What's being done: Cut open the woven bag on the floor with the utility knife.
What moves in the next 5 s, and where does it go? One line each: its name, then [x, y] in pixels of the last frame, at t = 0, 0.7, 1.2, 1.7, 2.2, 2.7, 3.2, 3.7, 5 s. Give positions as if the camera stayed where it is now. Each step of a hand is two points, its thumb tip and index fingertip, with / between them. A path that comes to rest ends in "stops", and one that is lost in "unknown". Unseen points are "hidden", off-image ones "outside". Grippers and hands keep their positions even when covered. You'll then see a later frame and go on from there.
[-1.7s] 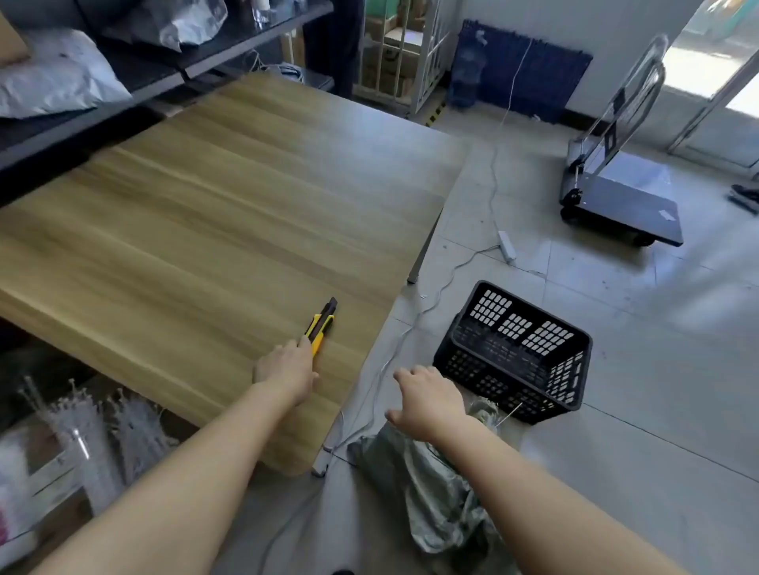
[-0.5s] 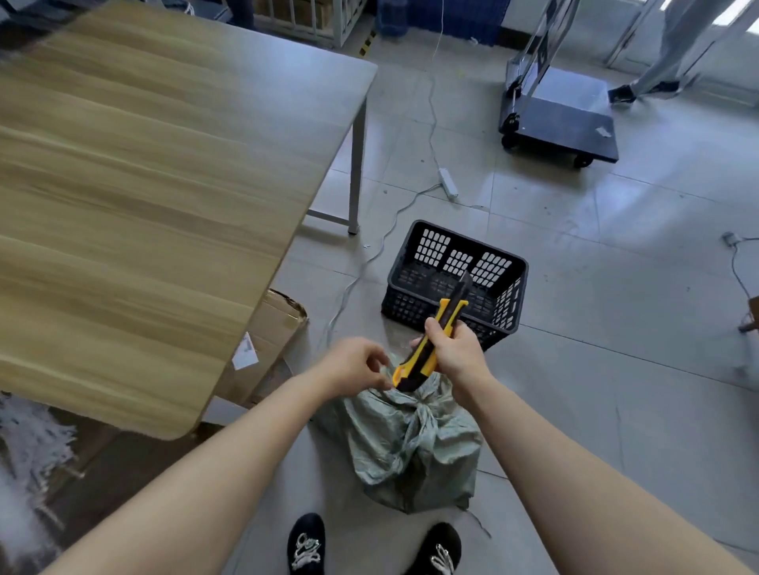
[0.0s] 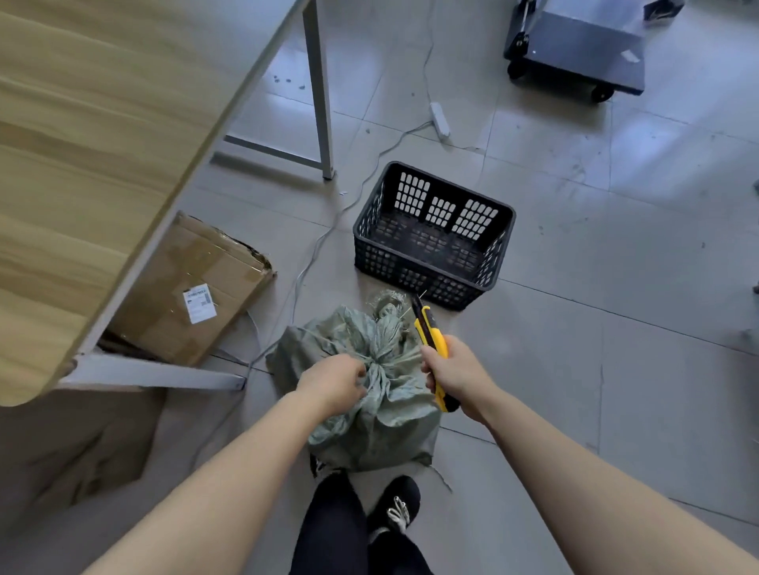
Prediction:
yellow and black utility knife: [434, 352] [437, 344] [436, 357] [397, 356] [387, 368] [390, 372] [379, 368] stops
green woven bag: [362, 385] [362, 385] [360, 388] [350, 385] [349, 394] [347, 396] [345, 390] [345, 383] [346, 381]
white zip tie: [251, 315] [251, 315] [251, 315] [330, 326] [317, 352] [322, 361] [327, 370] [332, 380] hidden
left hand: [366, 384]/[364, 371] [382, 346]/[386, 343] [376, 343]/[375, 340] [359, 365]/[361, 357] [355, 375]/[353, 377] [364, 389]/[350, 393] [357, 380]/[349, 367] [350, 370]/[345, 353] [345, 365]/[345, 356]
right hand: [424, 348]/[423, 352] [426, 336]/[430, 348] [428, 350]/[429, 360] [389, 357]/[391, 361] [374, 367]/[387, 377] [386, 379]/[387, 382] [368, 368]/[376, 377] [379, 372]/[385, 373] [377, 370]/[388, 375]

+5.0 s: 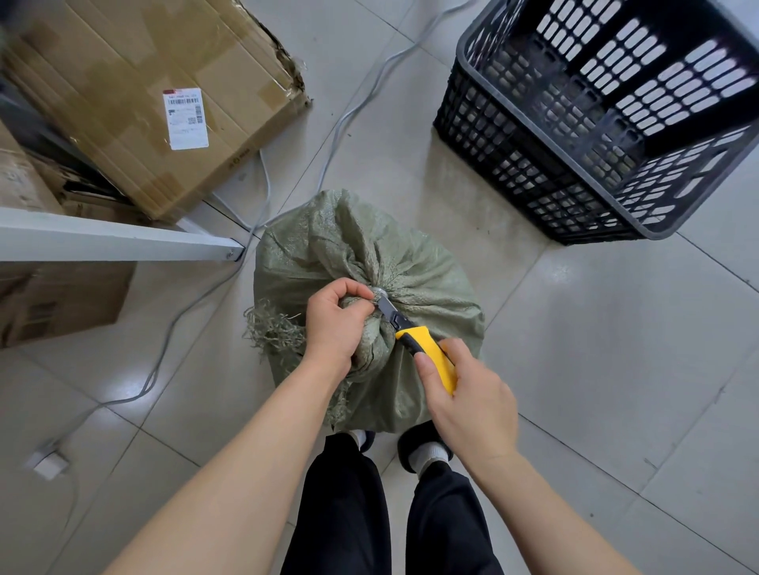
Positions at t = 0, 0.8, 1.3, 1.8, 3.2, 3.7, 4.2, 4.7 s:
yellow and black utility knife: [429, 356] [431, 354] [446, 333] [460, 334] [460, 324] [439, 313] [469, 301] [479, 292]
green woven bag: [368, 311] [370, 312] [370, 311] [379, 311] [387, 304] [379, 302] [381, 305] [406, 293]
white zip tie: hidden hidden hidden hidden hidden hidden [313, 460] [359, 369]
left hand: [369, 308]/[372, 298] [372, 309]/[375, 299] [389, 304]/[392, 268] [418, 292]/[409, 284] [419, 277]/[405, 285] [398, 271]/[390, 274] [446, 307]/[435, 308] [432, 305]/[436, 276]
right hand: [422, 351]/[439, 359] [422, 348]/[442, 356] [435, 342]/[458, 344] [452, 336]/[476, 346] [450, 315]/[464, 309] [431, 305]/[437, 305] [461, 278]/[450, 307] [443, 270]/[463, 303]

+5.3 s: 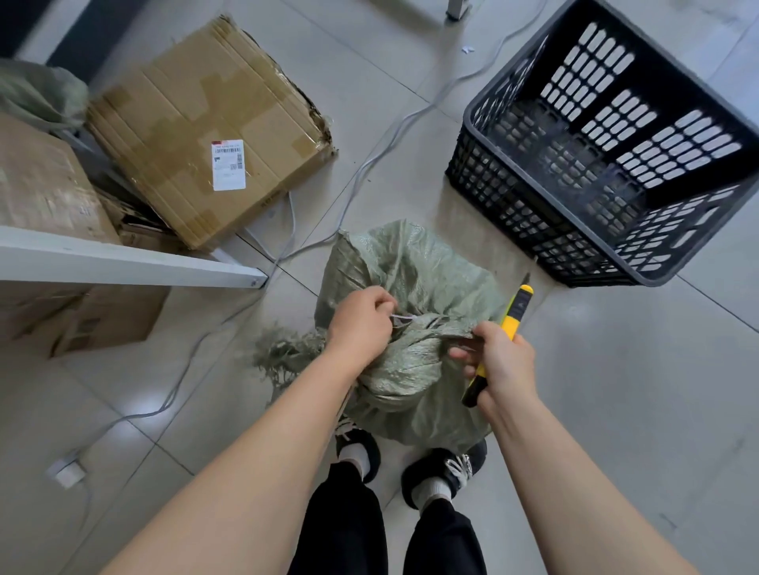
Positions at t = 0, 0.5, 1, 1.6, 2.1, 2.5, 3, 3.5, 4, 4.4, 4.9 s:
yellow and black utility knife: [503, 336] [521, 334] [472, 363] [466, 348] [464, 339] [461, 321] [483, 335] [448, 431] [462, 434] [468, 415] [482, 391]
green woven bag: [409, 334] [407, 348] [405, 378] [393, 379] [390, 374] [384, 373] [385, 373] [393, 380] [400, 380] [400, 368] [398, 361]
white zip tie: [406, 318] [415, 445] [360, 328] [318, 318] [313, 326] [310, 332] hidden hidden hidden hidden [324, 319]
left hand: [385, 296]/[394, 303] [401, 395]/[384, 356] [399, 382]/[408, 368] [422, 339]/[425, 342] [392, 378]/[400, 335] [406, 343]/[396, 347] [406, 376]/[407, 329] [397, 368]/[405, 322] [393, 368]/[409, 326] [403, 353]/[409, 310] [434, 342]/[406, 318]
right hand: [475, 331]/[481, 332] [486, 317]/[488, 311] [409, 375]/[434, 381] [403, 367]/[432, 356] [409, 333]/[424, 320] [411, 324]/[429, 321] [432, 324]/[454, 332] [432, 435]/[452, 426] [448, 433]/[467, 424] [445, 409]/[481, 406] [456, 393]/[492, 395]

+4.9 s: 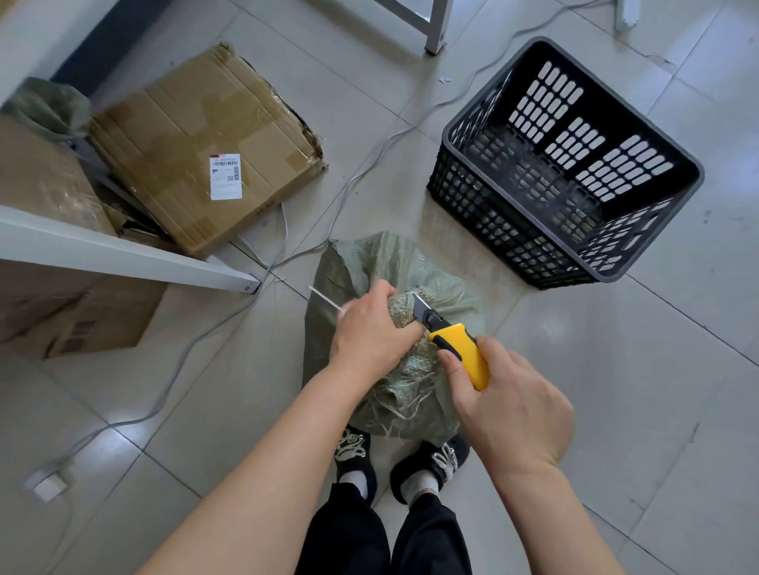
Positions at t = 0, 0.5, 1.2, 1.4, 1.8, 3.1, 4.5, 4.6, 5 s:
yellow and black utility knife: [463, 352] [459, 341] [431, 332] [440, 339] [445, 345] [499, 313] [504, 329] [503, 337] [482, 341]
green woven bag: [391, 334] [384, 335] [379, 339] [377, 340] [381, 342] [399, 353] [411, 361] [410, 357] [395, 341]
white zip tie: [327, 299] [330, 323] [319, 319] [316, 318] [325, 327] [341, 368] [339, 319] [328, 340] [299, 343]
left hand: [422, 316]/[398, 298] [415, 309]/[393, 304] [401, 309]/[382, 299] [402, 316]/[392, 280] [409, 311]/[392, 299] [437, 368]/[430, 325] [338, 311]/[326, 335] [335, 333]/[322, 340] [384, 347]/[377, 332]
right hand: [442, 353]/[471, 357] [436, 332]/[459, 319] [410, 326]/[424, 353] [419, 329]/[440, 320] [429, 339]/[451, 330] [472, 269]/[475, 306] [464, 332]/[476, 336] [456, 325]/[463, 327] [449, 344]/[461, 334]

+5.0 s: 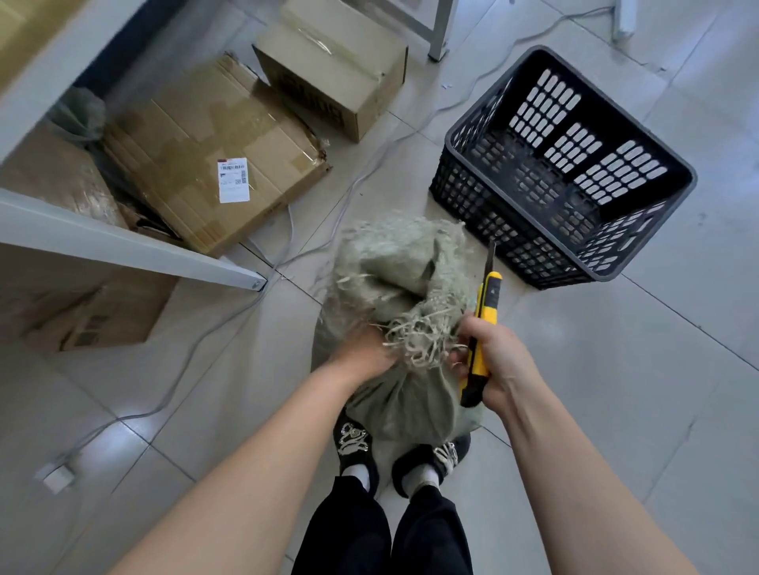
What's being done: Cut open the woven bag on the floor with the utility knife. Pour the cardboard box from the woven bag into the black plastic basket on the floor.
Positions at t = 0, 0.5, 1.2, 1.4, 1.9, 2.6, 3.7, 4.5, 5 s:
yellow and black utility knife: [483, 332] [463, 365] [491, 332] [432, 341] [530, 317] [565, 286] [708, 137] outside outside
green woven bag: [401, 332] [405, 309] [408, 307] [397, 302] [456, 284] [485, 268] [577, 192] [731, 63] [631, 93]
white zip tie: [304, 339] [267, 343] [267, 343] [267, 343] [267, 343] [267, 343] hidden hidden hidden
left hand: [391, 337]/[384, 324] [384, 259]/[399, 237] [368, 297]/[384, 278] [379, 270]/[398, 256] [342, 339]/[348, 308] [363, 298]/[365, 303] [527, 136]/[549, 145] outside [583, 109]/[566, 88]
right hand: [452, 334]/[463, 325] [419, 332]/[433, 337] [473, 290]/[464, 302] [393, 327]/[404, 318] [508, 273]/[504, 269] [542, 253]/[544, 249] [683, 78]/[653, 121] outside/[733, 14] [758, 41]/outside

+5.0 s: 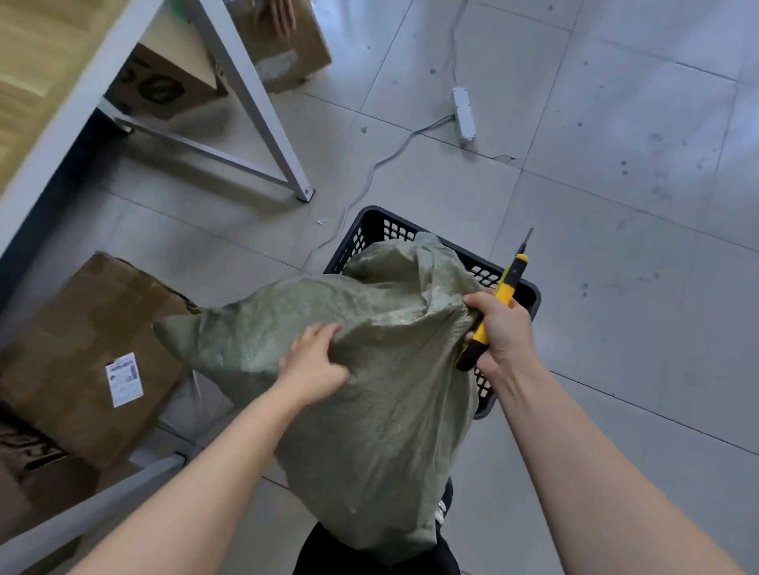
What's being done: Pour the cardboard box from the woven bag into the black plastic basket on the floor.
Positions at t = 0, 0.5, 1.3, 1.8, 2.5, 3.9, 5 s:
yellow and black utility knife: [497, 305] [470, 314] [474, 325] [494, 292] [478, 328] [692, 260] [544, 324]
green woven bag: [362, 379] [367, 383] [376, 350] [383, 326] [403, 306] [471, 286] [427, 330]
left hand: [342, 373]/[341, 330] [339, 295]/[342, 309] [369, 252]/[366, 256] [346, 335]/[351, 304] [392, 283]/[388, 280] [461, 165]/[470, 178] [380, 311]/[398, 312]
right hand: [462, 302]/[478, 296] [440, 298]/[447, 299] [467, 335]/[472, 340] [485, 296]/[490, 307] [458, 321]/[473, 340] [623, 254]/[638, 243] [471, 353]/[488, 331]

